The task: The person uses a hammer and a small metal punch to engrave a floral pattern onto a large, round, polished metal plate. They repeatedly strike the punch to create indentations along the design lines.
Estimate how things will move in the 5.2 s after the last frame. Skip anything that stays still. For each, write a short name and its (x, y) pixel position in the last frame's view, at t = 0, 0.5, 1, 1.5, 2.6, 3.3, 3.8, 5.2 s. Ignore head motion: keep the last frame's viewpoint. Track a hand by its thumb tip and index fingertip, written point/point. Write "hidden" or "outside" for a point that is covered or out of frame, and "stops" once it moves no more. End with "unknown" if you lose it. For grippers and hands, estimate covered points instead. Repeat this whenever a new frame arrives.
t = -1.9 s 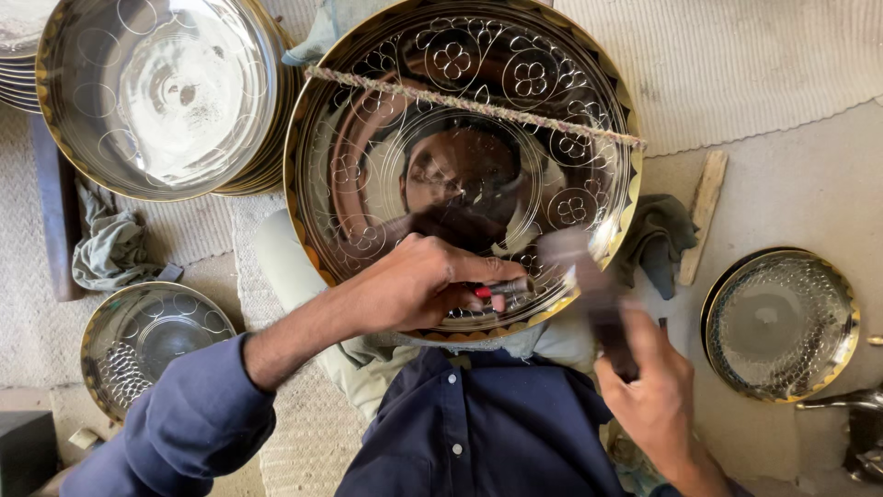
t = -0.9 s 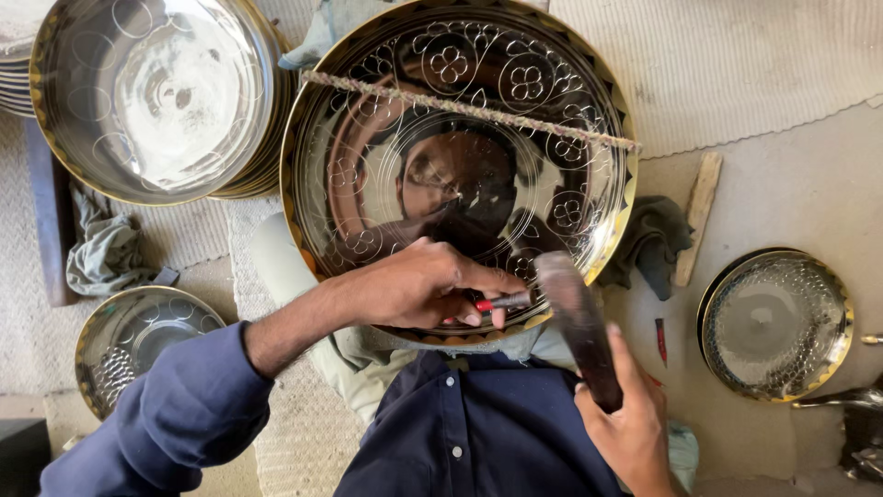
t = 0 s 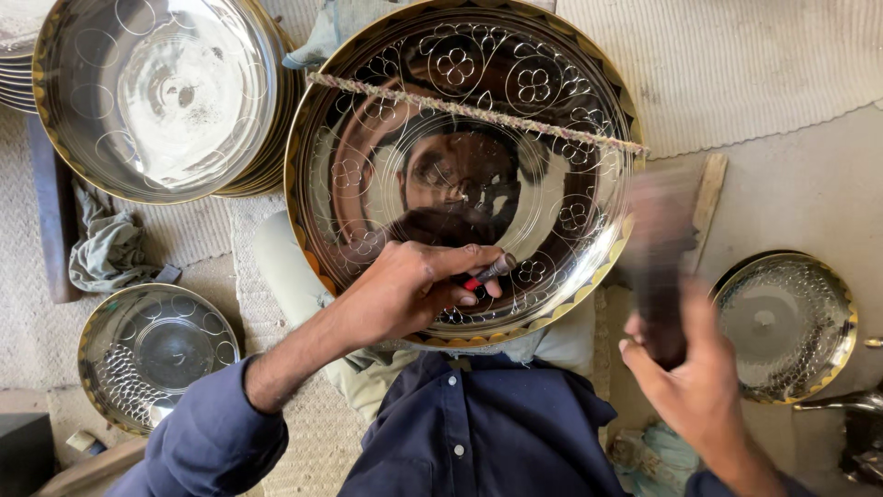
dark wooden mallet: (661, 273) (544, 236) (556, 232) (597, 346) (574, 234) (578, 214) (619, 293) (599, 196)
metal punch with red band: (486, 273) (437, 255) (434, 254) (496, 309) (456, 256) (453, 257) (496, 284) (432, 253)
left hand: (456, 296)/(499, 253) (440, 287)/(435, 235) (448, 284)/(430, 236) (466, 319)/(531, 293) (445, 289)/(458, 227) (456, 289)/(454, 237) (466, 307)/(514, 259) (440, 289)/(427, 239)
right hand: (625, 338)/(655, 281) (647, 271)/(568, 216) (628, 290)/(591, 198) (576, 391)/(629, 346) (623, 296)/(604, 202) (637, 280)/(608, 190) (614, 356)/(650, 274) (621, 283)/(634, 166)

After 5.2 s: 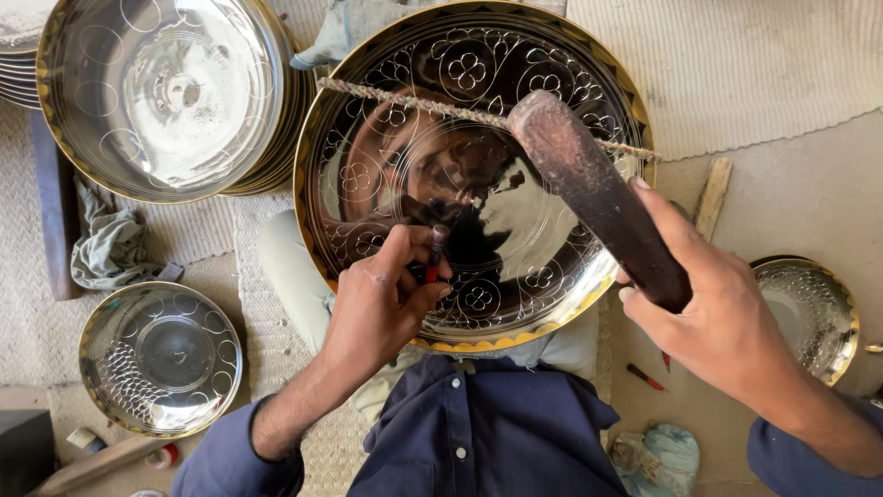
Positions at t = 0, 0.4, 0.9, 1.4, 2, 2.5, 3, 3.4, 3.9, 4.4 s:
dark wooden mallet: (602, 202) (576, 265) (594, 246) (675, 313) (829, 264) (610, 218) (647, 199) (666, 270) (660, 348) (663, 328)
metal punch with red band: (435, 257) (466, 265) (464, 266) (501, 226) (516, 232) (498, 239) (507, 232) (545, 258) (560, 312) (551, 249)
left hand: (443, 293)/(429, 244) (457, 300)/(472, 250) (451, 301)/(472, 249) (503, 255)/(499, 200) (509, 256)/(518, 199) (496, 253)/(495, 200) (505, 254)/(510, 202) (523, 277)/(568, 234) (528, 313)/(603, 315) (526, 265)/(574, 234)
right hand: (623, 288)/(637, 172) (629, 335)/(613, 238) (632, 315)/(632, 224) (592, 315)/(637, 285) (716, 304)/(856, 238) (683, 277)/(648, 190) (683, 269)/(696, 175) (666, 324)/(704, 259) (614, 351)/(652, 345) (625, 339)/(699, 321)

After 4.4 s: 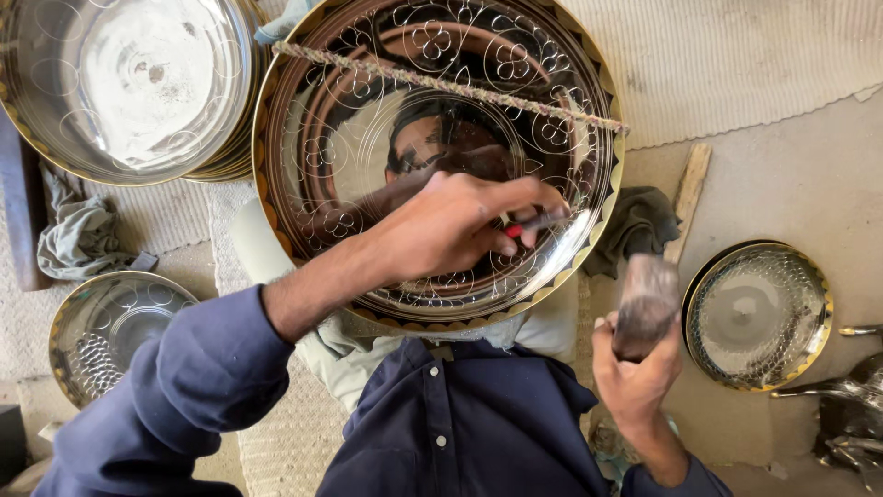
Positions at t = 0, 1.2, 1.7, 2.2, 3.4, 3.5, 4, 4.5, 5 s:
dark wooden mallet: (644, 306) (589, 198) (670, 257) (599, 318) (578, 188) (584, 170) (568, 194) (624, 264) (610, 308)
metal punch with red band: (530, 224) (454, 221) (521, 246) (530, 289) (465, 212) (458, 212) (458, 217) (511, 253) (517, 280)
left hand: (505, 241)/(553, 207) (461, 229)/(446, 177) (506, 258)/(552, 224) (500, 291)/(567, 290) (455, 230)/(463, 176) (451, 228)/(457, 176) (459, 233)/(457, 182) (492, 269)/(536, 240) (495, 283)/(557, 271)
right hand: (607, 319)/(679, 298) (686, 228)/(586, 173) (634, 311)/(684, 243) (586, 340)/(633, 321) (641, 245)/(626, 167) (636, 234)/(603, 165) (649, 245)/(609, 160) (616, 308)/(645, 253) (593, 341)/(644, 307)

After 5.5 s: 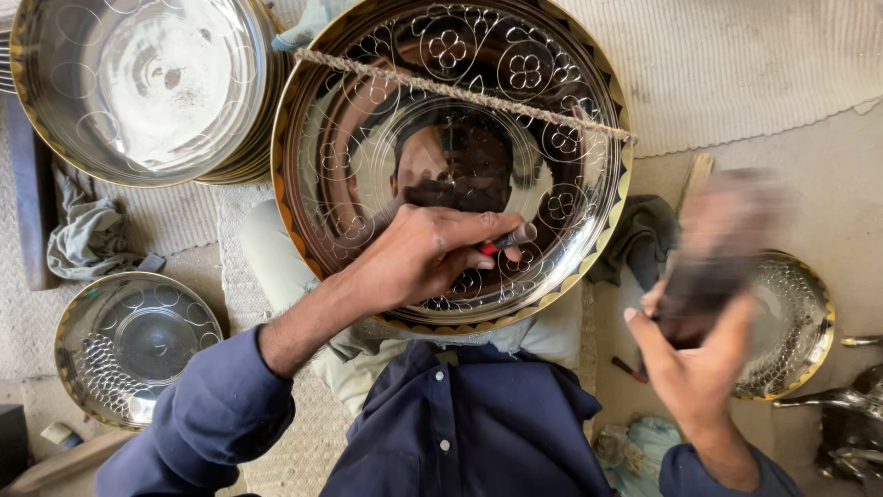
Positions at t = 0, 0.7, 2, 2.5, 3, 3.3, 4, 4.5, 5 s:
dark wooden mallet: (711, 260) (576, 183) (587, 271) (705, 358) (600, 251) (558, 219) (662, 292) (685, 379) (583, 351)
metal punch with red band: (504, 242) (448, 228) (503, 259) (515, 303) (461, 236) (453, 240) (471, 235) (522, 301) (519, 315)
left hand: (482, 258)/(516, 218) (452, 242)/(449, 198) (481, 273)/(525, 236) (481, 305)/(543, 302) (461, 258)/(467, 215) (447, 259)/(456, 220) (481, 253)/(487, 210) (492, 309)/(554, 300) (493, 324)/(556, 318)
right hand: (631, 306)/(687, 274) (623, 239)/(621, 150) (630, 321)/(627, 253) (620, 350)/(697, 345) (640, 295)/(656, 240) (641, 263)/(599, 201) (584, 308)/(613, 284) (601, 383)/(670, 370) (577, 377)/(610, 358)

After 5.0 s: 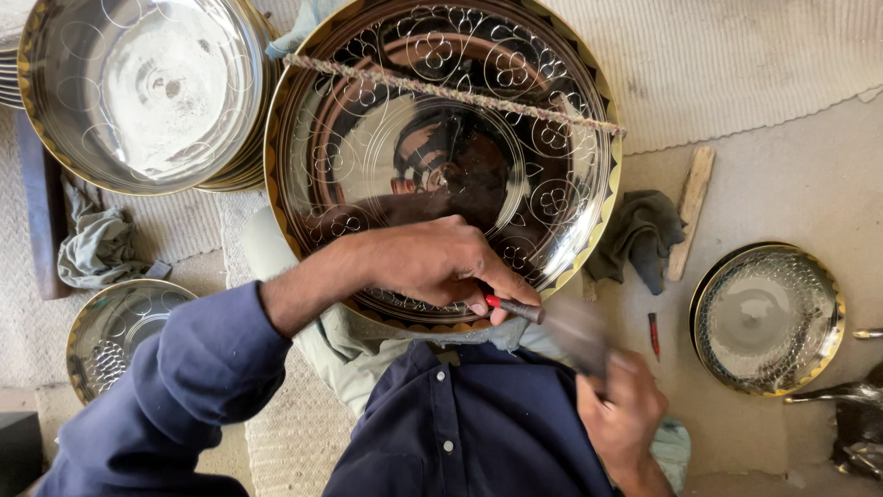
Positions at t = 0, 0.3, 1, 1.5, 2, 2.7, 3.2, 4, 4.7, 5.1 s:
dark wooden mallet: (582, 344) (613, 293) (570, 217) (623, 313) (604, 334) (667, 310) (577, 221) (594, 229) (627, 326) (660, 333)
metal punch with red band: (512, 306) (441, 229) (463, 240) (512, 287) (521, 293) (521, 284) (430, 240) (489, 250) (531, 288) (533, 303)
left hand: (487, 317)/(548, 308) (455, 258)/(439, 207) (463, 262)/(467, 208) (489, 296)/(540, 274) (485, 291)/(555, 283) (495, 299)/(544, 273) (449, 262)/(421, 221) (483, 276)/(500, 225) (486, 292)/(557, 275) (502, 309)/(560, 295)
right hand: (577, 370)/(609, 350) (587, 334)/(646, 295) (628, 282)/(603, 201) (610, 346)/(650, 301) (590, 366)/(638, 332) (620, 346)/(664, 307) (634, 259)/(633, 196) (637, 291)/(624, 191) (613, 370)/(659, 323) (631, 359)/(674, 322)

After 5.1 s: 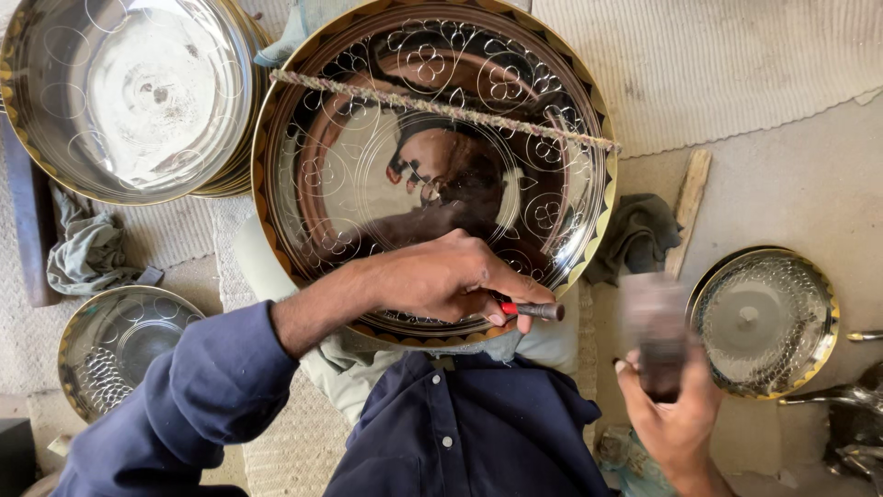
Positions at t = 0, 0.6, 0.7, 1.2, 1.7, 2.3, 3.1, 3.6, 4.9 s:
dark wooden mallet: (657, 337) (585, 268) (613, 224) (540, 137) (557, 192) (619, 294) (626, 339) (642, 332) (587, 219)
metal punch with red band: (530, 309) (485, 264) (481, 254) (423, 259) (463, 251) (518, 274) (538, 302) (536, 297) (475, 238)
left hand: (499, 314)/(557, 301) (470, 283)/(498, 229) (464, 281)/(482, 228) (452, 271)/(419, 248) (468, 280)/(461, 233) (497, 296)/(539, 256) (515, 305)/(572, 295) (515, 307)/(567, 290) (480, 247)/(483, 219)
right hand: (628, 363)/(670, 326) (639, 303)/(643, 231) (626, 286)/(654, 199) (625, 211)/(595, 104) (647, 246)/(567, 148) (624, 349)/(649, 274) (610, 375)/(659, 339) (625, 355)/(678, 327) (648, 268)/(618, 188)

